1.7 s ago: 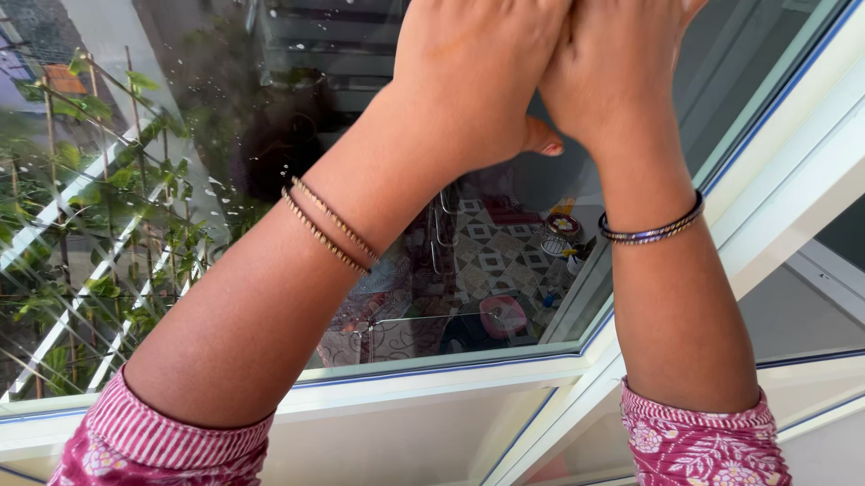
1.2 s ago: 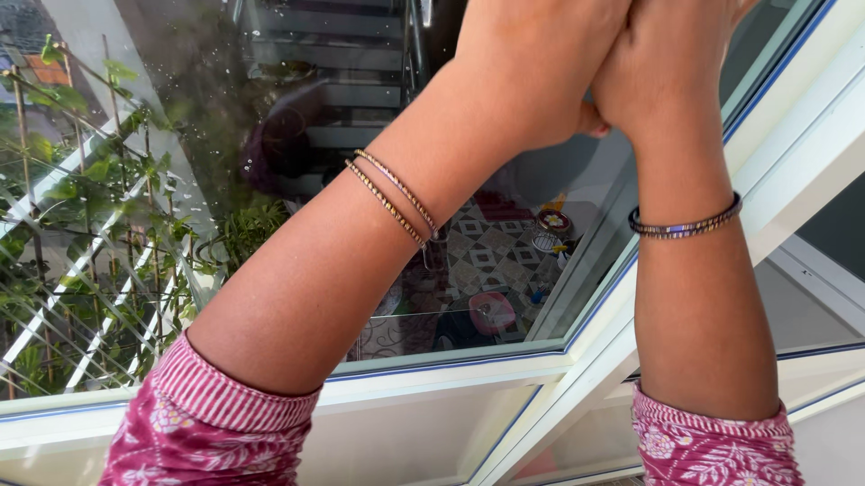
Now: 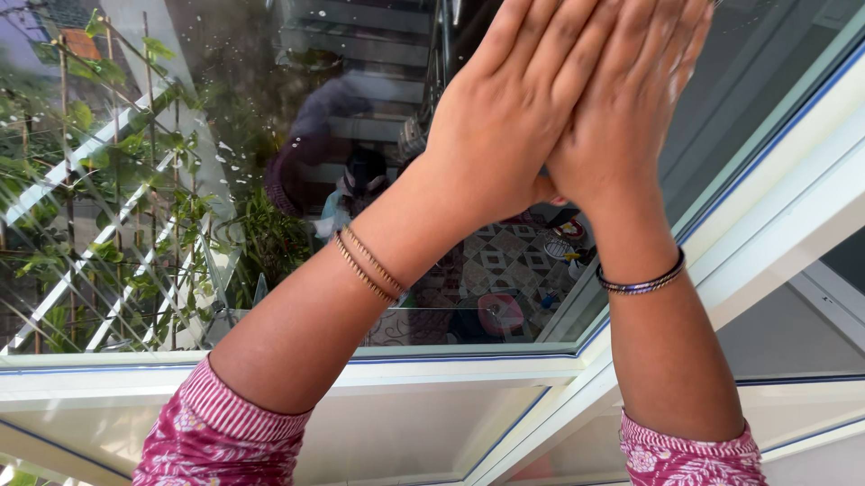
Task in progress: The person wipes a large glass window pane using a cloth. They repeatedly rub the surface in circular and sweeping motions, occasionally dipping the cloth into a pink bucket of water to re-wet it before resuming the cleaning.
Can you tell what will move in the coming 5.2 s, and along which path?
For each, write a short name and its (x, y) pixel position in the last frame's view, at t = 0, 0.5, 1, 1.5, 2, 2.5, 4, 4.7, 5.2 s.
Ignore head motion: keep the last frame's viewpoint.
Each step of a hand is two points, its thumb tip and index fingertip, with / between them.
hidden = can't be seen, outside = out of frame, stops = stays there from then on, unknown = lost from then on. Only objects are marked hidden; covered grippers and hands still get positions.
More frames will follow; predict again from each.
left hand: (558, 172)/outside (538, 159)/outside (501, 161)/outside (496, 166)/(511, 8) (482, 155)/(495, 4) (464, 151)/outside (358, 161)/(327, 25) (344, 143)/(333, 22) (317, 150)/(287, 18)
right hand: (540, 53)/outside (510, 64)/outside (474, 65)/outside (471, 70)/outside (457, 67)/outside (439, 62)/outside (336, 87)/(365, 12) (335, 84)/(377, 11) (296, 83)/(321, 6)

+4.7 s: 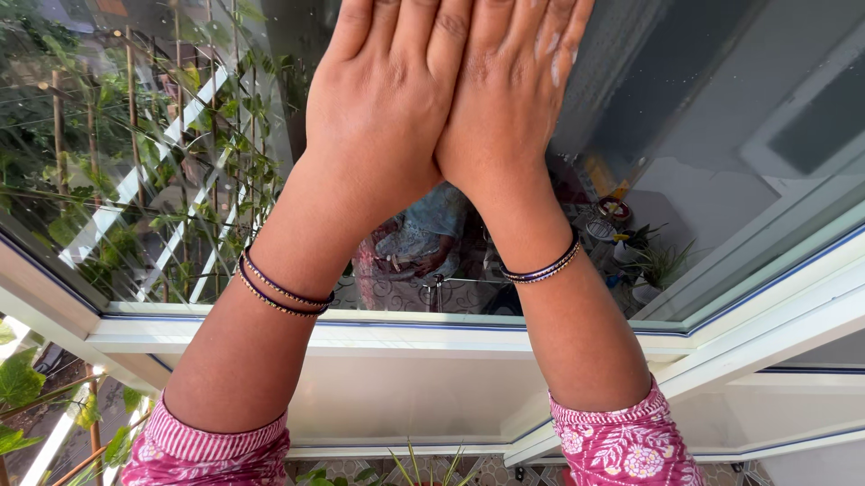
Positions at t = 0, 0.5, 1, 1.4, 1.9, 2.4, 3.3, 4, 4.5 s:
black and white patterned cloth: hidden hidden hidden hidden hidden hidden outside (27, 0) outside
left hand: (437, 111)/outside (410, 118)/outside (378, 121)/outside (351, 128)/outside (336, 130)/outside (312, 128)/outside (231, 137)/outside (194, 141)/(2, 8) (168, 156)/outside
right hand: (432, 48)/outside (395, 46)/outside (361, 53)/outside (329, 60)/outside (306, 64)/outside (279, 66)/outside (197, 78)/outside (96, 75)/outside (54, 78)/outside

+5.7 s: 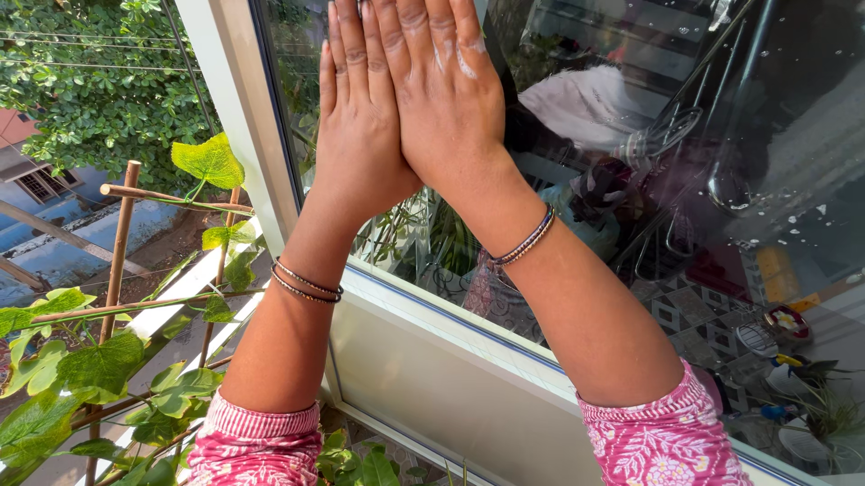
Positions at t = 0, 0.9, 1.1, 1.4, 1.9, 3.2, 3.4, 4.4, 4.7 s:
black and white patterned cloth: hidden hidden hidden hidden hidden (318, 27) (360, 42) (396, 49) (393, 47)
left hand: (431, 127)/(372, 6) (385, 120)/(328, 4) (374, 122)/(310, 4) (360, 114)/outside (362, 127)/(284, 9) (406, 153)/(324, 44) (421, 171)/(350, 66) (459, 178)/(379, 77) (459, 167)/(393, 76)
right hand: (390, 57)/outside (357, 56)/outside (340, 62)/outside (307, 41)/outside (315, 57)/outside (353, 86)/(334, 33) (374, 110)/(363, 56) (409, 119)/(396, 65) (429, 115)/(416, 62)

